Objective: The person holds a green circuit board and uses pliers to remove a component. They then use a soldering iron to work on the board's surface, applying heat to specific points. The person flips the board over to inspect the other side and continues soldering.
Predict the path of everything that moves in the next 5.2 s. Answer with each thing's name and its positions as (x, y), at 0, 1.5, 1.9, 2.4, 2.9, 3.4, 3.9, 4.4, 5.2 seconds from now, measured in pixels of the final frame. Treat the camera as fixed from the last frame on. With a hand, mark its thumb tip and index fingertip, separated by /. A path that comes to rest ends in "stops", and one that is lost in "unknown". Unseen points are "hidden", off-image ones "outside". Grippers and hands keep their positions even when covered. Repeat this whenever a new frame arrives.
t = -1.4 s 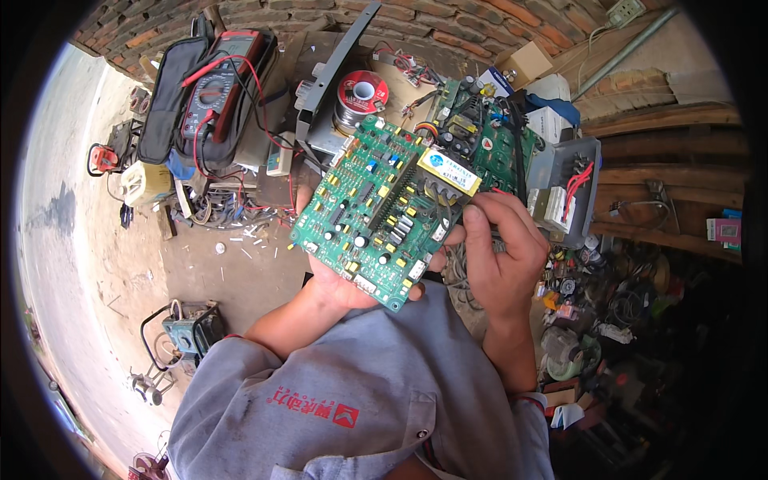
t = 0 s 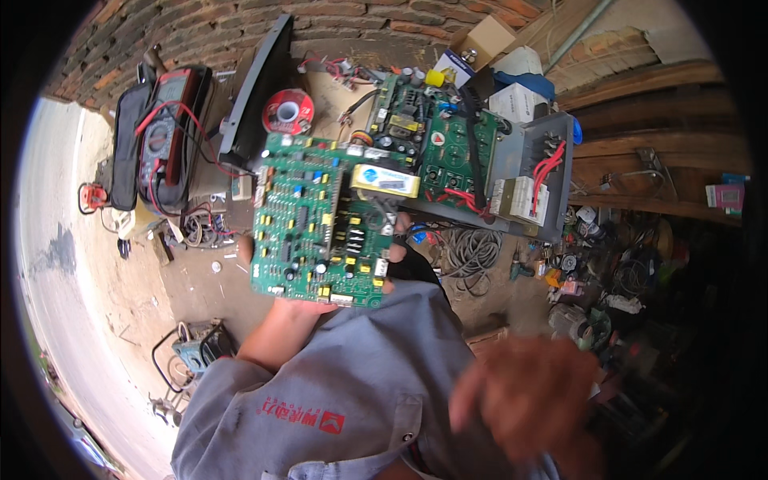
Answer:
green circuit board with yellow-labelled transformer: (326, 222) (370, 154) (383, 157) (377, 163) (376, 158) (377, 162) (372, 166) stops
black-handled soldering iron: hidden hidden hidden hidden hidden (632, 235) (495, 251) (474, 238) (477, 236)
left hand: (226, 235)/(375, 179) (339, 167)/(343, 130) (391, 173)/(408, 148) (382, 163)/(391, 151) (392, 162)/(401, 146) (386, 146)/(412, 137) (399, 147)/(402, 139) stops
right hand: (548, 444)/(520, 427) (409, 203)/(403, 181) (391, 221)/(422, 166) (624, 188)/(609, 176) (545, 150)/(551, 133) (640, 259)/(634, 212) (487, 260)/(502, 237) (462, 238)/(466, 218) (464, 236)/(468, 214)

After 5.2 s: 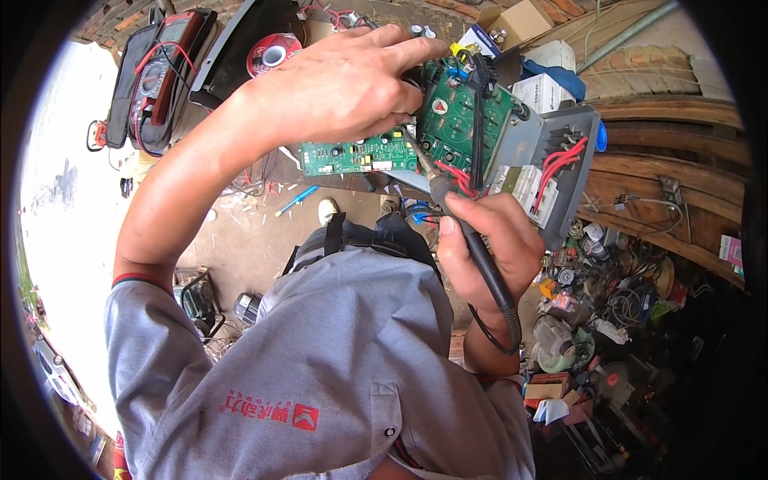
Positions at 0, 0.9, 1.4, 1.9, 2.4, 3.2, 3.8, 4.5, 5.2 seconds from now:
green circuit board with yellow-labelled transformer: (358, 127) (355, 127) (354, 126) (353, 124) (353, 123) (354, 122) (358, 121) (350, 110) (350, 113)
black-handled soldering iron: (462, 224) (459, 224) (456, 224) (466, 231) (457, 224) (456, 224) (503, 241) (553, 218) (560, 223)
left hand: (393, 112)/(395, 100) (389, 109)/(386, 97) (386, 108)/(380, 100) (381, 107)/(377, 100) (383, 105)/(378, 100) (382, 105)/(376, 100) (373, 108)/(389, 95) (281, 168)/(283, 155) (297, 170)/(300, 156)
right hand: (447, 221)/(455, 196) (445, 222)/(453, 197) (441, 223)/(452, 196) (453, 233)/(468, 211) (440, 223)/(453, 197) (438, 221)/(452, 197) (490, 248)/(512, 223) (559, 262)/(570, 229) (571, 264)/(578, 229)

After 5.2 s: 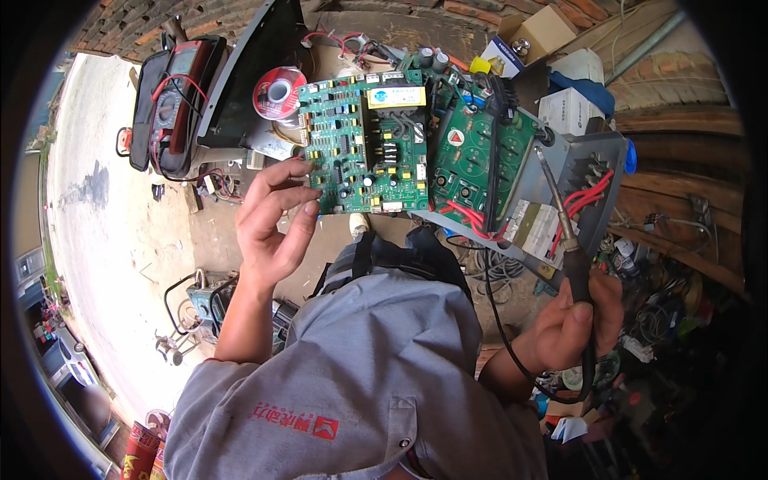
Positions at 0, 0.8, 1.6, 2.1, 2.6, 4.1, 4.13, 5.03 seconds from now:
green circuit board with yellow-labelled transformer: (364, 145) (366, 143) (377, 157) (391, 181) (384, 177) stops
black-handled soldering iron: (576, 266) (573, 262) (586, 257) stops
left hand: (312, 204)/(314, 190) (310, 182)/(295, 147) (336, 161)/(338, 134) (338, 191)/(345, 153) (334, 191)/(338, 151) (334, 203)/(336, 154) (334, 204)/(337, 155) (331, 213)/(332, 157)
right hand: (582, 313)/(595, 273) (579, 312)/(594, 274) (592, 303)/(603, 271) (595, 297)/(606, 264) (595, 296)/(606, 263) stops

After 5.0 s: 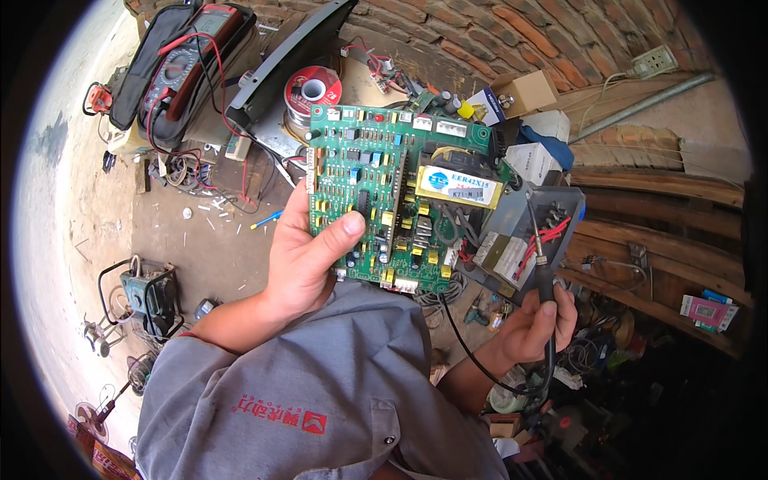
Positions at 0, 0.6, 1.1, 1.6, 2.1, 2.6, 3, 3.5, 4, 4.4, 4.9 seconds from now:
left hand: (355, 219)/(356, 166) (358, 212)/(358, 165) (362, 202)/(360, 158) (362, 201)/(361, 162) (362, 204)/(360, 163) (363, 204)/(361, 162) (362, 204)/(361, 159) (355, 212)/(356, 160) stops

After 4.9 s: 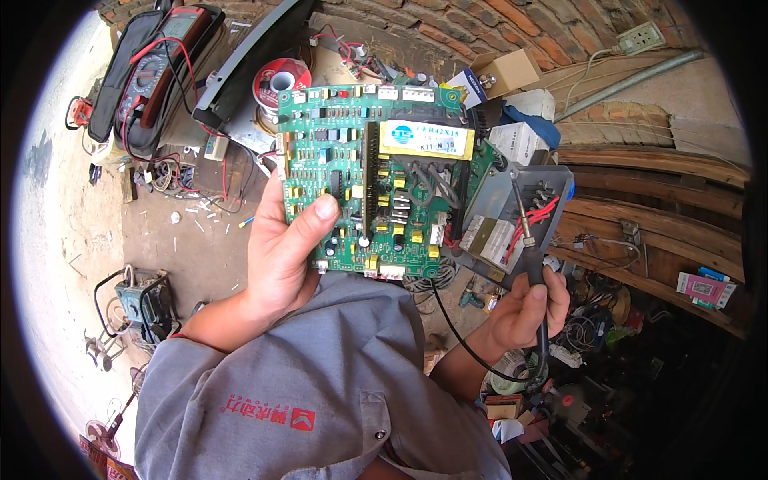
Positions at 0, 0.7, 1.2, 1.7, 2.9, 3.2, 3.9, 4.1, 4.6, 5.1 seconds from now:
green circuit board with yellow-labelled transformer: (366, 180) (371, 180) (373, 180) (374, 181) (364, 146) (370, 141) (370, 138) (386, 142) (381, 151) (385, 154)
black-handled soldering iron: (534, 263) (534, 263) (534, 263) (533, 263) (546, 259) (483, 222) (444, 201) stops
right hand: (537, 291)/(546, 267) (538, 291)/(545, 268) (537, 291)/(547, 265) (536, 290)/(545, 267) (523, 288)/(560, 262) (426, 220)/(457, 210) (402, 206)/(425, 184) (402, 206)/(430, 183) stops

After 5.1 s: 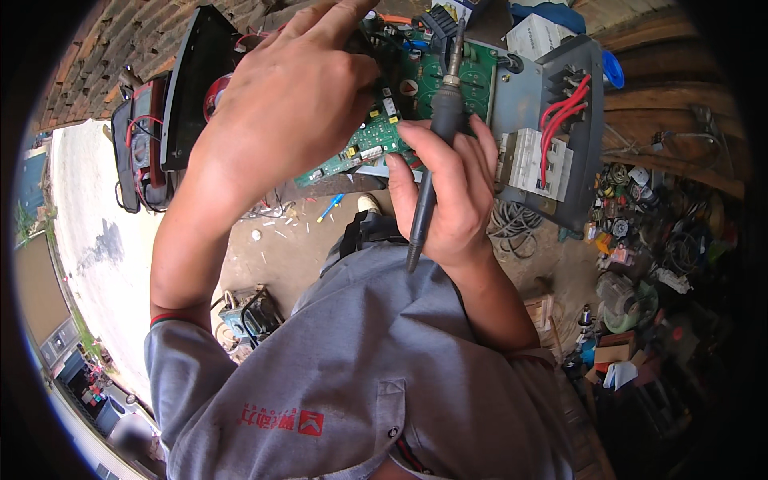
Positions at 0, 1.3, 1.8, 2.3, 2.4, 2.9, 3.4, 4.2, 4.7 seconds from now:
green circuit board with yellow-labelled transformer: (338, 113) (336, 112) (335, 110) (332, 107) (329, 107) (328, 105) stops
black-handled soldering iron: (442, 136) (423, 127) stops
left hand: (355, 93)/(362, 76) (344, 97)/(358, 85) (350, 89)/(355, 81) (342, 82)/(354, 70) (346, 78)/(353, 66) (358, 77)/(362, 63) (360, 82)/(360, 70) (365, 87)/(353, 74) (357, 85)/(349, 74)
right hand: (398, 156)/(407, 123) (394, 152)/(392, 124) stops

